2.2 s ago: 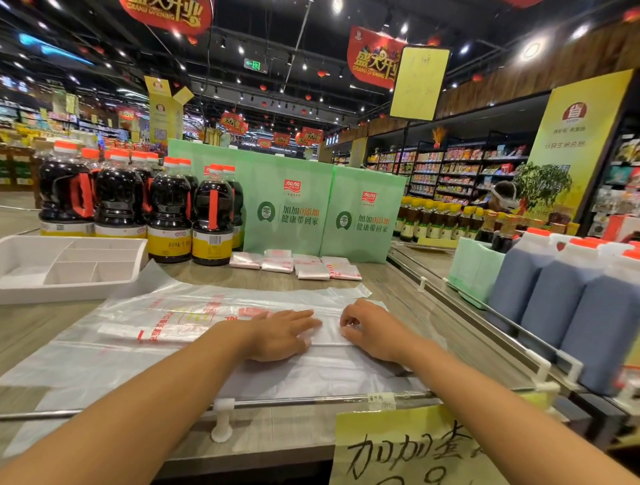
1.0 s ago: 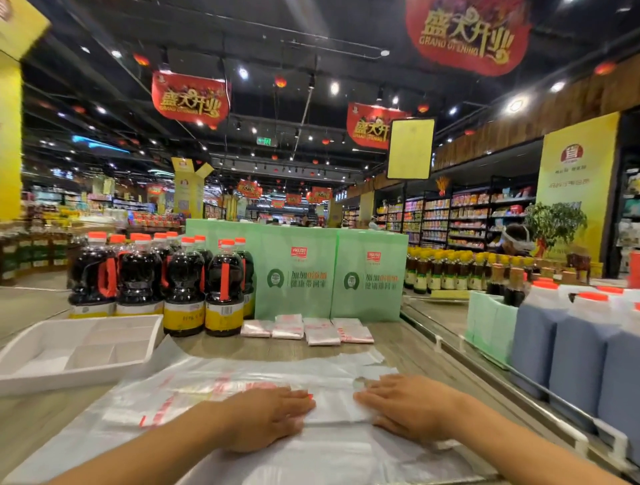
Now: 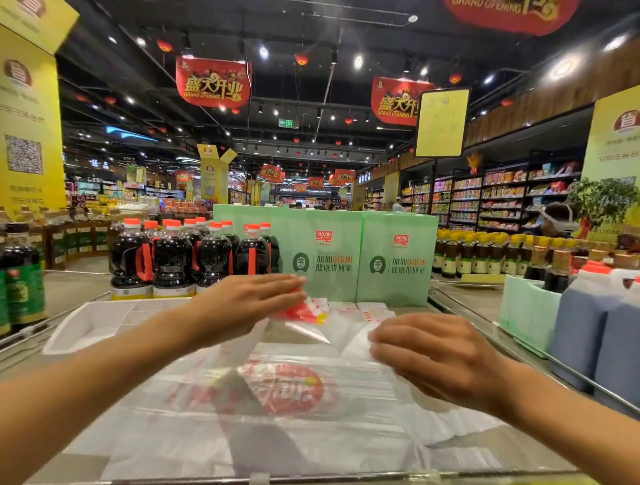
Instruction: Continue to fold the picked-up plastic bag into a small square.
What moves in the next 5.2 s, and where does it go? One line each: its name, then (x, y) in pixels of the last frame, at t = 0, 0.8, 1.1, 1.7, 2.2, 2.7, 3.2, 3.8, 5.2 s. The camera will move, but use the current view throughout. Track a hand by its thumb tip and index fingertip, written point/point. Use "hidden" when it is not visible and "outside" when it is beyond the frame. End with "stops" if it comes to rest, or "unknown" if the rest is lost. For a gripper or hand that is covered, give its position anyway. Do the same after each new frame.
translucent plastic bag with red print: (298, 313) (323, 372) (320, 375) (317, 374) (320, 372) (318, 372) (319, 374) (315, 369) (320, 364)
left hand: (260, 300)/(303, 290) (315, 371)/(330, 358) (287, 354)/(317, 340) (303, 428)/(308, 383) (309, 409)/(313, 378) (311, 417)/(316, 395) (315, 450)/(317, 408) (318, 439)/(315, 405) (317, 400)/(324, 374)
right hand: (382, 350)/(375, 339) (349, 437)/(325, 425) (339, 442)/(315, 419) (353, 439)/(333, 385) (351, 434)/(335, 389) (357, 452)/(335, 394) (361, 439)/(341, 388) (354, 419)/(339, 384) (347, 406)/(337, 368)

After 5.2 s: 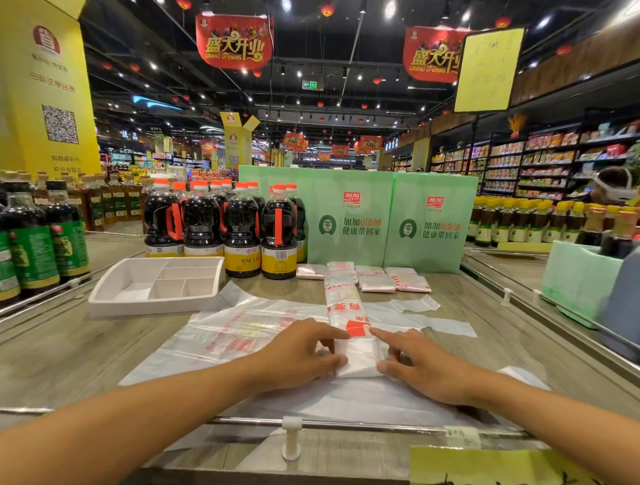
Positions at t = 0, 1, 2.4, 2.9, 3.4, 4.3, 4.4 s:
translucent plastic bag with red print: (349, 322) (348, 325) (352, 330) (349, 330) (349, 335) stops
left hand: (346, 356)/(352, 332) (342, 377)/(346, 342) (338, 346)/(350, 329) (335, 361)/(345, 338) (334, 358)/(341, 342) (332, 341)/(344, 329) (333, 345)/(345, 333)
right hand: (377, 363)/(365, 327) (379, 379)/(363, 342) (372, 346)/(360, 330) (370, 363)/(360, 335) (369, 352)/(361, 348) (370, 349)/(358, 335) (369, 351)/(358, 335)

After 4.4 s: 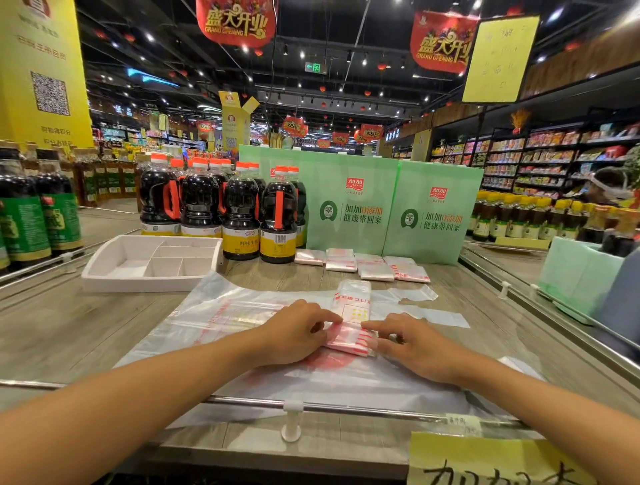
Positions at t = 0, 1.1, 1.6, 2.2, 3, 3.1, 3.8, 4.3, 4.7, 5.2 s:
translucent plastic bag with red print: (350, 323) (351, 317) (357, 330) (352, 331) (352, 335) (353, 334) (358, 329) (355, 338) (354, 341) (354, 344)
left hand: (332, 330)/(345, 318) (337, 328)/(339, 317) (336, 324)/(346, 302) (336, 334)/(342, 320) (339, 355)/(340, 329) (342, 349)/(343, 334) (340, 327)/(331, 328) (339, 324)/(343, 321) (340, 339)/(344, 319) (341, 348)/(341, 317)
right hand: (369, 337)/(358, 321) (370, 345)/(358, 325) (376, 331)/(371, 305) (370, 344)/(364, 320) (370, 358)/(361, 327) (371, 359)/(362, 324) (376, 331)/(369, 308) (370, 336)/(362, 319) (370, 343)/(362, 321) (372, 349)/(362, 320)

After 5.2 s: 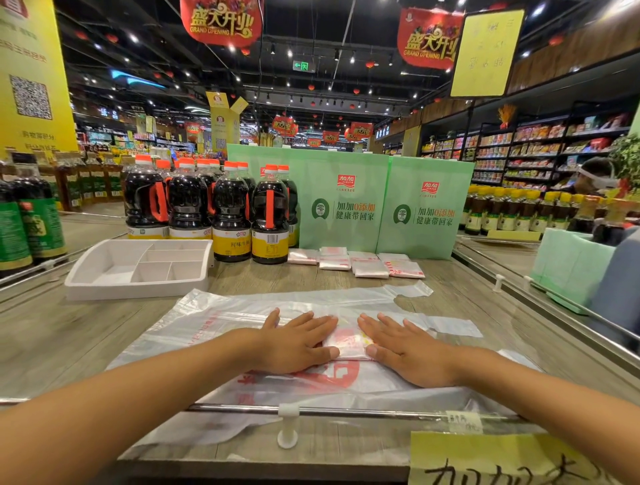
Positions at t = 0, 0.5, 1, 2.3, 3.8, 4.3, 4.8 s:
translucent plastic bag with red print: (350, 343) (350, 346) (350, 343) (338, 341) (294, 264) stops
left hand: (336, 348)/(336, 317) (335, 353)/(337, 320) (336, 353)/(337, 319) (302, 356)/(313, 322) (294, 345)/(307, 310) (290, 338)/(305, 307) (288, 342)/(304, 305)
right hand: (368, 348)/(357, 318) (369, 352)/(359, 323) (370, 352)/(355, 321) (355, 358)/(343, 334) (288, 275)/(295, 262) (293, 270)/(302, 253) (336, 325)/(336, 282)

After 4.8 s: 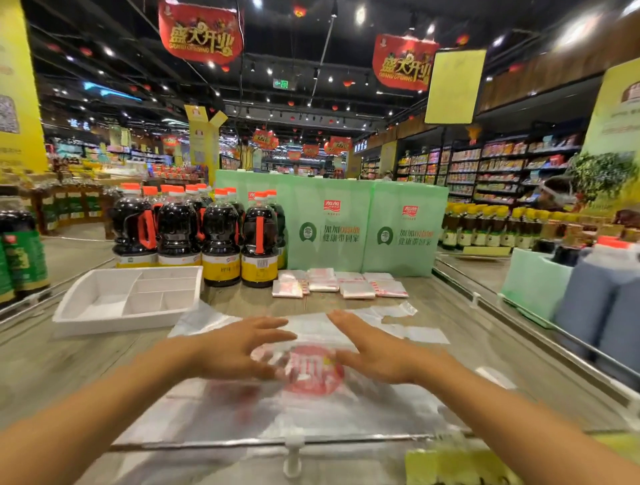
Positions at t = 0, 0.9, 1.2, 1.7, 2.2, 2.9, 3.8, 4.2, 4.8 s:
translucent plastic bag with red print: (290, 370) (303, 350) (309, 349) (318, 352) (316, 353) (320, 344) (316, 346) (322, 346) (325, 348)
left hand: (287, 373)/(300, 334) (304, 386)/(310, 345) (304, 405)/(319, 354) (322, 381)/(328, 358) (293, 358)/(270, 375) (234, 334)/(256, 326) (290, 346)/(303, 325) (315, 352)/(325, 335) (298, 358)/(307, 339)
right hand: (331, 352)/(329, 310) (359, 371)/(351, 339) (370, 365)/(358, 335) (354, 388)/(341, 352) (393, 361)/(418, 372) (402, 351)/(388, 328) (373, 346)/(361, 325) (343, 359)/(335, 336) (376, 375)/(369, 346)

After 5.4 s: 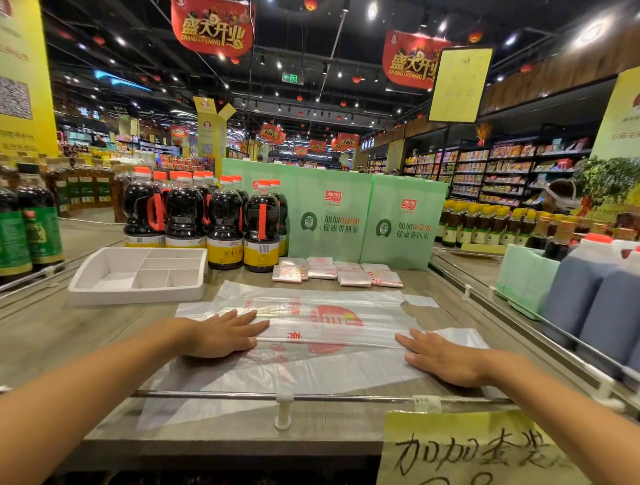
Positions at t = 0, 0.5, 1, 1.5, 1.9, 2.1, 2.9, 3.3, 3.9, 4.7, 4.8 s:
translucent plastic bag with red print: (318, 326) (317, 328) (328, 338) (325, 339) (322, 341) (322, 339) (316, 340) (324, 342) (322, 343) (325, 340) (328, 331)
left hand: (256, 338)/(269, 320) (253, 333)/(261, 325) (247, 318)/(239, 325) (247, 314)/(252, 309) (250, 318)/(253, 312) (284, 322)/(287, 308) (293, 342)/(301, 322) (249, 338)/(255, 317) (242, 348)/(244, 331) (224, 321)/(230, 320) (224, 315)/(230, 311)
right hand: (406, 356)/(396, 335) (408, 342)/(398, 333) (420, 325)/(427, 337) (405, 335)/(404, 314) (395, 346)/(385, 327) (384, 337)/(381, 314) (328, 357)/(337, 329) (395, 361)/(397, 334) (411, 353)/(406, 330) (435, 343)/(418, 322) (439, 335)/(426, 317)

